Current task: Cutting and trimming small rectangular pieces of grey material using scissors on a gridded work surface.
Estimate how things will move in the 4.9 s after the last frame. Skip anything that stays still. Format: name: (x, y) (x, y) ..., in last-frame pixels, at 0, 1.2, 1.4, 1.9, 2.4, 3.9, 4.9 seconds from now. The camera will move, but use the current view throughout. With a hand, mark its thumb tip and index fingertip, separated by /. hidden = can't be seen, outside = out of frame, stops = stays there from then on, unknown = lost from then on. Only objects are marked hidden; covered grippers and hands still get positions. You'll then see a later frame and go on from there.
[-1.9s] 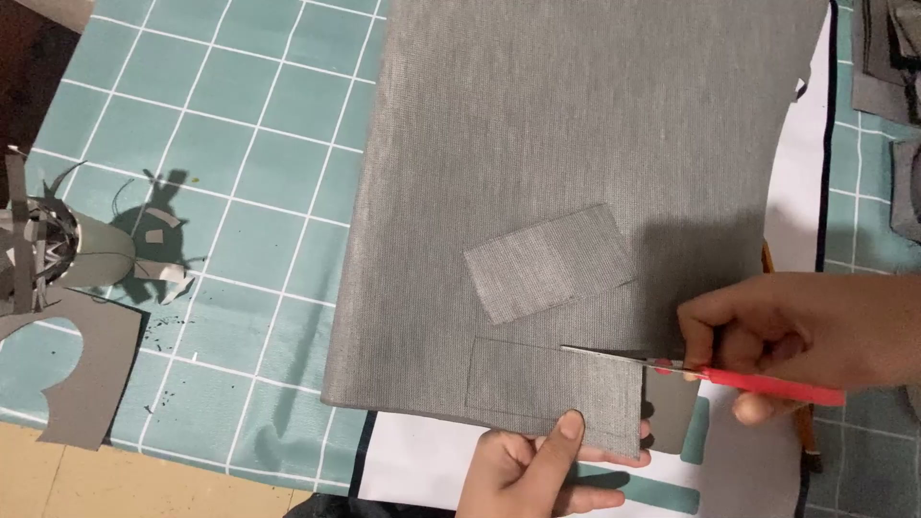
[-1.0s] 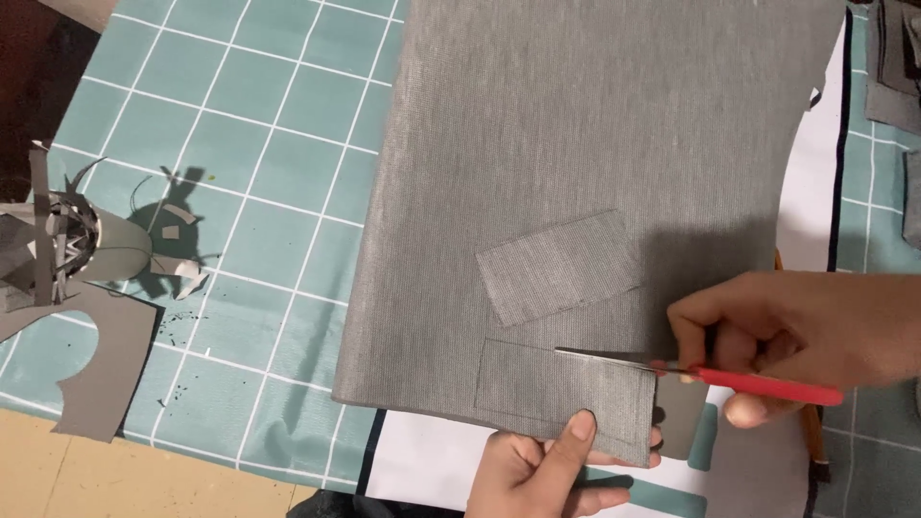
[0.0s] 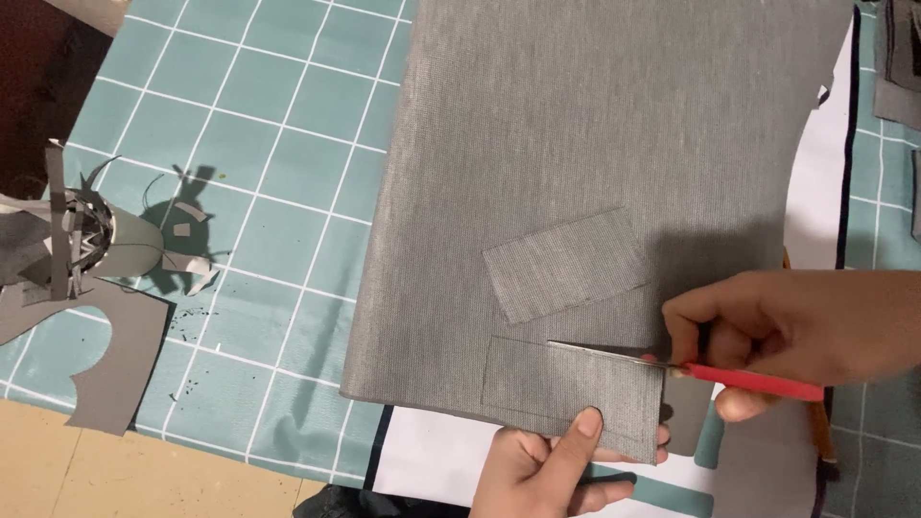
red-handled scissors: (679, 368) (634, 359) (633, 360) (614, 357) (609, 359) (829, 427) outside
left hand: (601, 404)/(647, 430) (606, 417)/(646, 434) (607, 417)/(646, 439) (604, 418)/(639, 440) (605, 419)/(637, 440) (561, 420)/(549, 455) (420, 385)/(429, 415)
right hand: (706, 419)/(704, 394) (653, 410)/(667, 374) (654, 408)/(670, 376) (632, 402)/(654, 369) (631, 400)/(645, 372) (677, 415)/(727, 411) outside

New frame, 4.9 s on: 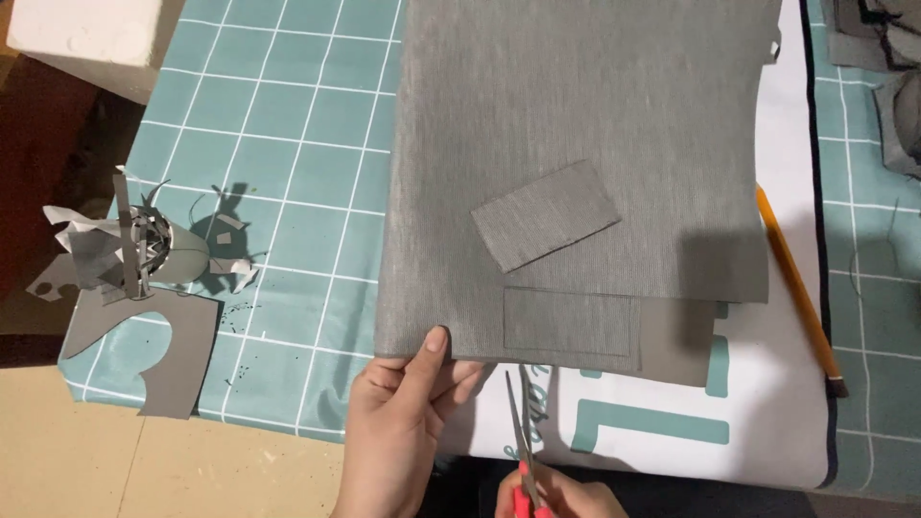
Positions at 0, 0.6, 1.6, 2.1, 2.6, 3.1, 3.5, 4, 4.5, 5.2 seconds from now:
red-handled scissors: (525, 468) (512, 436) (514, 432) (512, 425) (515, 406) (514, 409) (512, 409) (514, 383) (515, 386) (691, 430)
left hand: (438, 336)/(449, 362) (449, 338)/(475, 363) (448, 340)/(463, 375) (472, 344)/(470, 376) (470, 346)/(483, 383) (469, 348)/(479, 381) (475, 347)/(477, 406) (473, 349)/(443, 410) (472, 348)/(448, 409) (502, 411)/(541, 449)
right hand: (506, 474)/outside (465, 467)/(479, 471) (469, 471)/(484, 469) (471, 471)/(490, 470) (494, 411)/(498, 427) (476, 452)/(470, 400) (489, 414)/(470, 420) (473, 415)/(480, 430) (467, 409)/(482, 434) (703, 517)/(654, 480)

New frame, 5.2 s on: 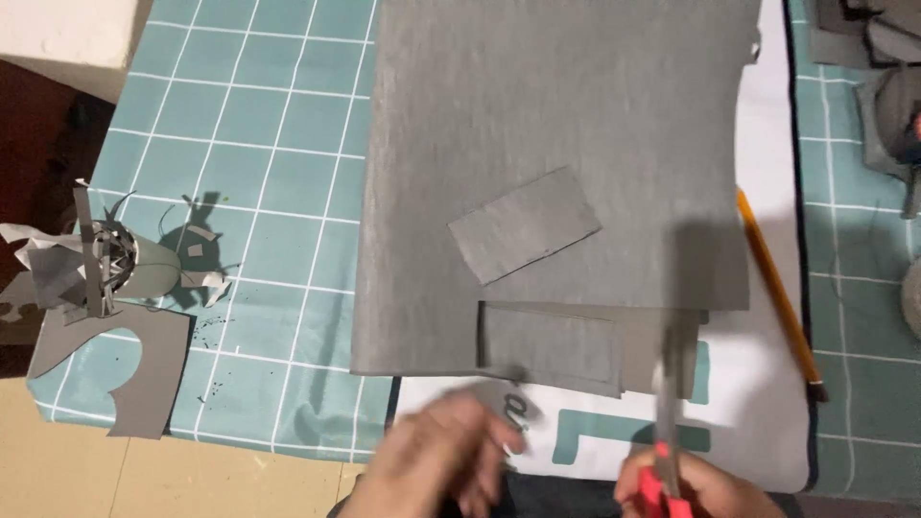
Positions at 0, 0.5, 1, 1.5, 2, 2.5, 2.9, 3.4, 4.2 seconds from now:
red-handled scissors: (666, 439) (717, 437) (775, 435) (828, 334) (809, 240) (850, 292) (917, 308) (738, 341) (775, 346)
large folded grey sheet: (554, 151) (554, 151) (554, 151) (554, 151) (554, 151) (554, 151) (554, 151) (551, 169) (574, 181)
small plain grey rectangle: (524, 226) (524, 226) (524, 226) (535, 210) (590, 225) (626, 251) (643, 321) (626, 324) (605, 327)
grey rectangle with pencil outline: (550, 348) (587, 350) (653, 383) (662, 372) (635, 316) (674, 389) (736, 341) (651, 363) (667, 375)
left hand: (471, 429)/(511, 468) (563, 381)/(579, 317) (668, 437)/(620, 354) (608, 299)/(600, 260) (594, 278)/(547, 308) (684, 366)/(626, 373) (561, 228)/(545, 190) (446, 141)/(361, 143) (456, 185)/(441, 174)

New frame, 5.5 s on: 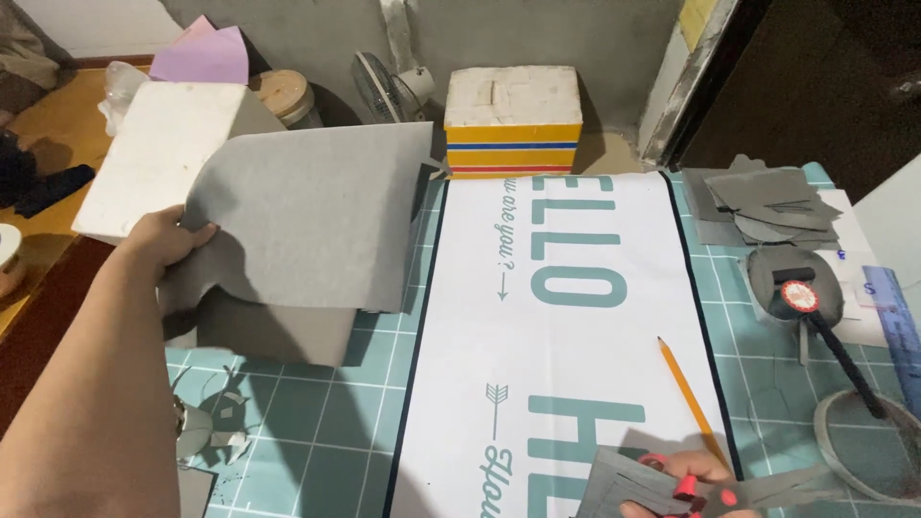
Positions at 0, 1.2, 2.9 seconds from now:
red-handled scissors: (724, 496) (698, 377) outside
large folded grey sheet: (305, 230) (350, 282) (350, 282)
small plain grey rectangle: hidden (539, 394) (526, 378)
grey rectangle with pencil outline: (626, 489) (605, 440) (575, 386)
left hand: (216, 227)/(193, 225) (547, 392)/(539, 343) (570, 419)/(506, 441)
right hand: (736, 492)/(652, 500) (625, 396)/(641, 370) outside

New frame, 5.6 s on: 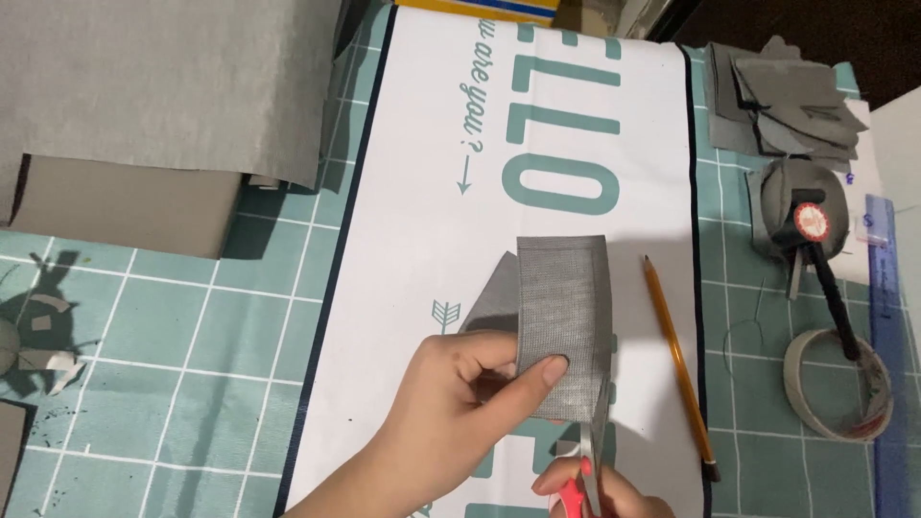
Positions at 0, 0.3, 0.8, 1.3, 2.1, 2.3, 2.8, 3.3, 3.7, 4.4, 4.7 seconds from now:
red-handled scissors: (587, 463) (589, 465) (592, 468) (588, 469) (590, 471) (589, 469) (585, 465) (582, 464) (562, 472) (578, 474) (579, 475)
grey rectangle with pencil outline: (564, 328) (562, 332) (561, 332) (562, 331) (563, 336) (562, 334) (558, 332) (555, 333) (524, 344) (543, 368) (543, 368)
left hand: (556, 364)/(478, 404) (556, 367)/(471, 402) (555, 368)/(473, 404) (553, 366)/(477, 405) (554, 368)/(488, 411) (555, 368)/(480, 410) (551, 369)/(472, 405) (550, 370)/(463, 402) (534, 346)/(531, 361) (557, 368)/(472, 399) (557, 367)/(470, 398)
right hand: (551, 517)/(541, 488) outside/(543, 489) outside/(547, 493) outside/(544, 497) outside/(550, 494) outside/(548, 496) outside/(546, 492) outside/(541, 496) outside/(528, 510) outside/(532, 492) (551, 512)/(538, 499)

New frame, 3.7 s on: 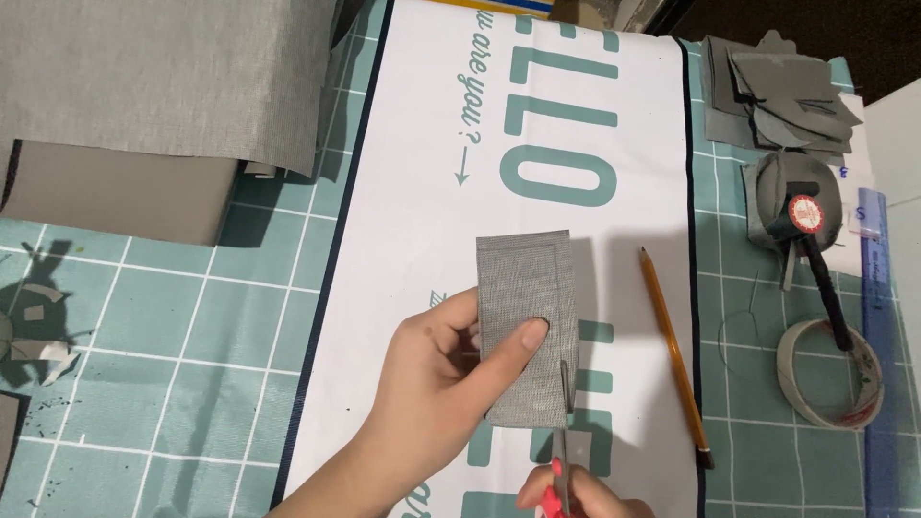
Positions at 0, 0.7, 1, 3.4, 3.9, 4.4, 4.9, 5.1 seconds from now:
red-handled scissors: (560, 460) (576, 462) (577, 463) (570, 446) (567, 438) (580, 432) stops
grey rectangle with pencil outline: (525, 328) (544, 352) (544, 352) (540, 388) (535, 400) (545, 414) stops
left hand: (536, 329)/(532, 345) (558, 352)/(473, 383) (558, 351)/(472, 381) (564, 358)/(564, 374) (551, 340)/(554, 362) (566, 360)/(532, 397) (565, 358)/(542, 396) (564, 358)/(543, 394)
right hand: outside/(526, 498) (553, 517)/(530, 480) (549, 499)/(536, 487) (539, 501)/(535, 438) (530, 477)/(525, 424) (541, 480)/(558, 405) (542, 487)/(559, 408) (542, 487)/(549, 415)

